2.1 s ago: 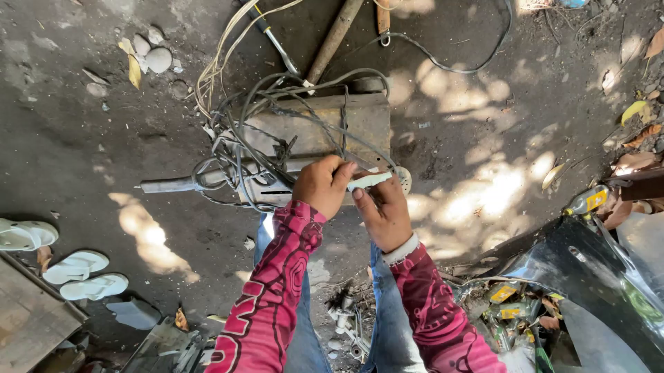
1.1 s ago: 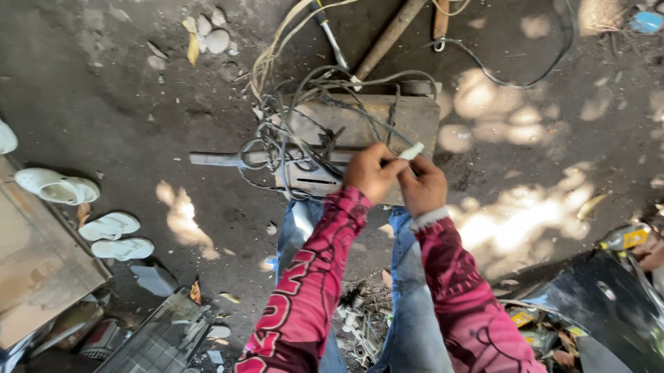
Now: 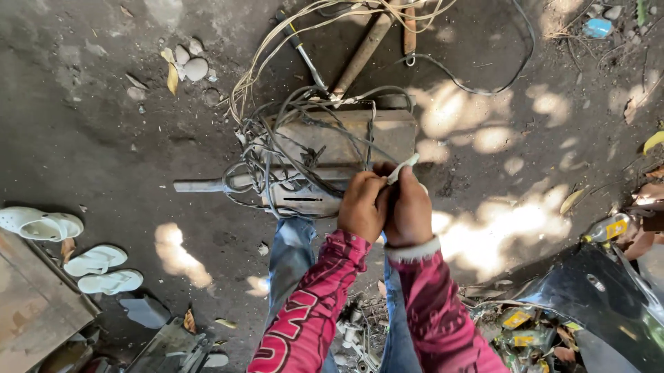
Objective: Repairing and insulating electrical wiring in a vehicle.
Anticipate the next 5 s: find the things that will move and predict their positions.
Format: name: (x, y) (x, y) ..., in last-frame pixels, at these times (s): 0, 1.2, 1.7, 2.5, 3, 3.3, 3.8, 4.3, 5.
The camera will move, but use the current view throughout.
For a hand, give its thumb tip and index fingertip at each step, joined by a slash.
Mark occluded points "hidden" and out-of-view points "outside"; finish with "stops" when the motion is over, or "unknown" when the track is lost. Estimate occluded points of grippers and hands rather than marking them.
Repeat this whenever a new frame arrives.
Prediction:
white insulating strip: (403, 168) hidden hidden hidden hidden hidden hidden (360, 166) (404, 157)
thick black cable: (299, 168) (296, 184) (295, 189) (310, 188) (277, 190) (282, 190) (273, 164) (289, 188) (344, 164)
left hand: (386, 189)/(383, 179) (369, 198)/(364, 194) (380, 220)/(373, 213) (417, 215)/(366, 170) (361, 197)/(329, 178) (338, 192)/(349, 190) (303, 181)/(318, 192) (329, 197)/(337, 196) (394, 208)/(385, 203)
right hand: (407, 166)/(383, 163) (377, 189)/(381, 194) (384, 219)/(385, 215) (393, 212)/(396, 185) (382, 134)/(382, 160) (351, 178)/(340, 198) (357, 153)/(357, 183) (374, 143)/(365, 161) (419, 137)/(414, 148)

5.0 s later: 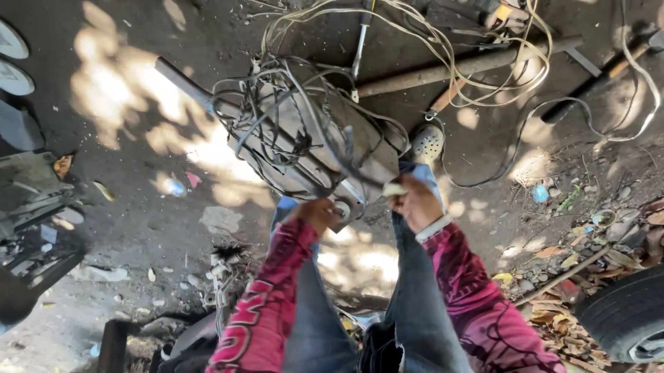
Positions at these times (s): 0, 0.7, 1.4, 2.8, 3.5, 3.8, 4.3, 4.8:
white insulating strip: (393, 190) hidden hidden (337, 188) (337, 188) hidden hidden hidden
thick black cable: (334, 155) (305, 157) (325, 83) (310, 120) (310, 120) (310, 120) (310, 120) hidden
beige electrical wire: (384, 12) (384, 12) (384, 12) outside outside outside outside (339, 26)
small metal knife blade: (353, 191) (353, 191) hidden hidden (434, 163) (393, 173) (397, 185) (389, 207)
left hand: (342, 216)/(337, 207) (329, 207)/(308, 197) (367, 131)/(353, 108) (453, 105)/(451, 111) (407, 153)/(407, 116) (367, 169)/(377, 165) (357, 174)/(359, 184) (353, 216)/(350, 207)
right hand: (405, 179)/(395, 184) (366, 197)/(371, 183) (382, 178)/(382, 173) (483, 130)/(468, 127) (426, 162)/(416, 189) (406, 181)/(411, 181) (410, 210)/(401, 173) (396, 262)/(390, 214)

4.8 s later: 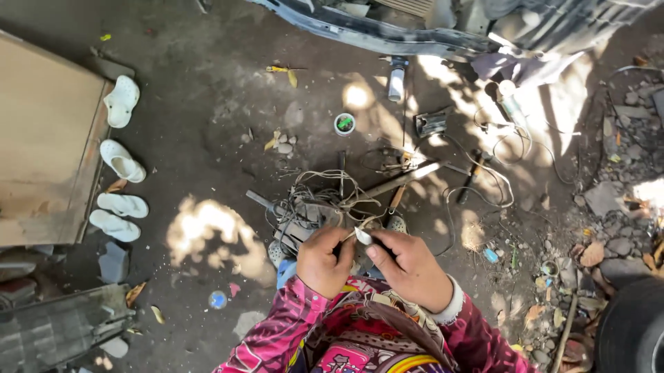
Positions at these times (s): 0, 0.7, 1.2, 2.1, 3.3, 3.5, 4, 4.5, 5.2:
beige electrical wire: (340, 181) (366, 187) (369, 187) (361, 182) (373, 180) (379, 183) (375, 185) (373, 186) (379, 189)
small metal knife blade: (364, 237) (378, 218) (409, 213) (421, 233) (412, 237) (405, 233) (403, 221) (411, 220) (460, 243)
left hand: (351, 240)/(350, 236) (376, 231)/(376, 228) (398, 221)/(399, 217) (404, 235)/(406, 241) (398, 230)/(400, 228) (403, 234)/(409, 229) (398, 233)/(407, 231) (397, 225)/(403, 228) (400, 240)/(400, 232)
right hand: (368, 251)/(364, 238) (382, 231)/(381, 228) (412, 219)/(398, 216) (426, 249)/(419, 242) (419, 254)/(428, 237) (413, 249)/(418, 242) (406, 237)/(411, 232) (428, 222)/(418, 209) (440, 246)/(434, 227)

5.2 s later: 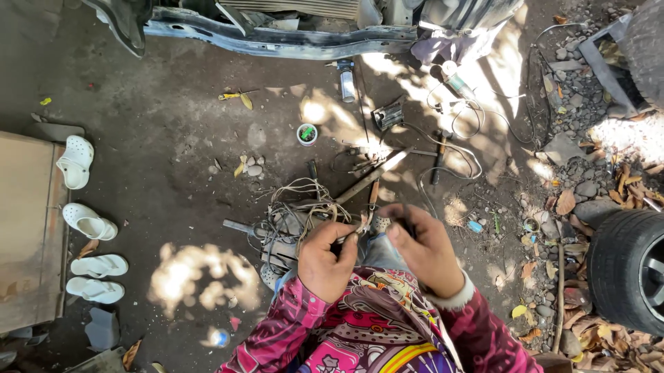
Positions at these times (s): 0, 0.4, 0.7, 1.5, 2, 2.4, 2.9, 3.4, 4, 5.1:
beige electrical wire: (315, 193) (316, 191) (316, 194) (318, 198) (328, 198) (320, 192) (321, 197) (325, 199) (324, 207) (325, 194)
small metal knife blade: (407, 225) (394, 224) (405, 216) (407, 208) (377, 236) (367, 228) (375, 219) (362, 253) (391, 304) (377, 227)
left hand: (352, 236)/(351, 228) (362, 225)/(367, 222) (349, 213)/(356, 219) (381, 242)/(376, 240) (360, 238)/(365, 210) (356, 241)/(362, 212) (367, 238)/(365, 235) (366, 289)/(366, 287) (380, 356)/(371, 356) (366, 241)/(376, 230)
right hand: (388, 232)/(382, 216) (370, 226)/(366, 221) (375, 221)/(369, 216) (391, 224)/(382, 220) (385, 253)/(388, 242) (375, 243)/(376, 238) (423, 218)/(413, 210) (385, 293)/(389, 273) (413, 338)/(423, 335) (386, 237)/(396, 221)

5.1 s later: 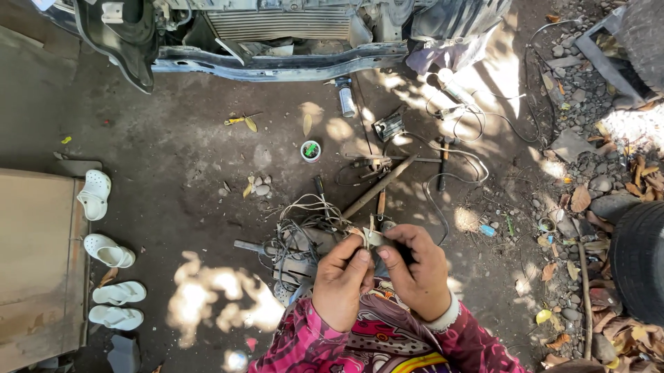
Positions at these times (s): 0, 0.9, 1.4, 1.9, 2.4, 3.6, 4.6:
beige electrical wire: (324, 209) (326, 211) (334, 213) (329, 215) (314, 195) (317, 211) (307, 199)
small metal knife blade: (375, 238) (380, 223) (398, 244) (435, 271) hidden (368, 271) (494, 244)
left hand: (365, 253)/(375, 241) (368, 251)/(376, 234) (369, 256)/(376, 241) (379, 294)/(377, 295) (305, 231)/(304, 236) (333, 273)/(333, 278) (311, 255)/(316, 258)
right hand: (384, 248)/(393, 232) (397, 224)/(388, 226) (385, 255)/(391, 230) (410, 280)/(409, 286) (461, 275)/(453, 256) (357, 285)/(351, 284) (462, 242)/(445, 226)

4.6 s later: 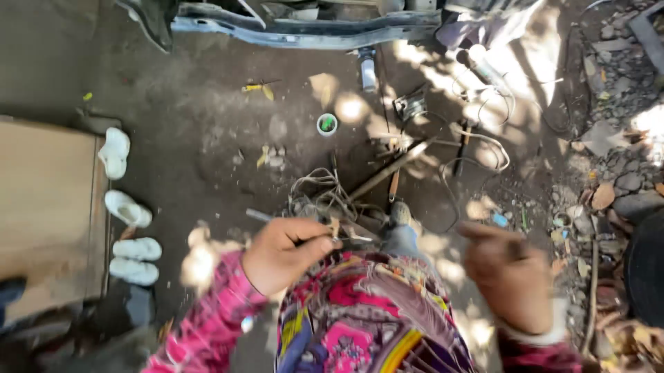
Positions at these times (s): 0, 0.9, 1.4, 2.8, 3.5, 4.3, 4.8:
beige electrical wire: (330, 189) (320, 198) (329, 196) (329, 198) (326, 198) (330, 197) (333, 198)
small metal knife blade: (516, 250) (400, 212) (369, 232) (366, 248) (366, 253) (369, 259) (386, 234)
left hand: (331, 244)/(335, 247) (360, 238)/(364, 234) (362, 242)/(365, 235) (366, 261)/(371, 236) (366, 262)/(372, 253) (356, 260)/(363, 250) (358, 260)/(364, 252)
right hand: (482, 245)/(466, 227) (394, 221)/(376, 211) (377, 247)/(388, 237) (377, 263)/(380, 245) (376, 265)/(382, 256) (380, 273)/(387, 260) (395, 248)/(403, 241)

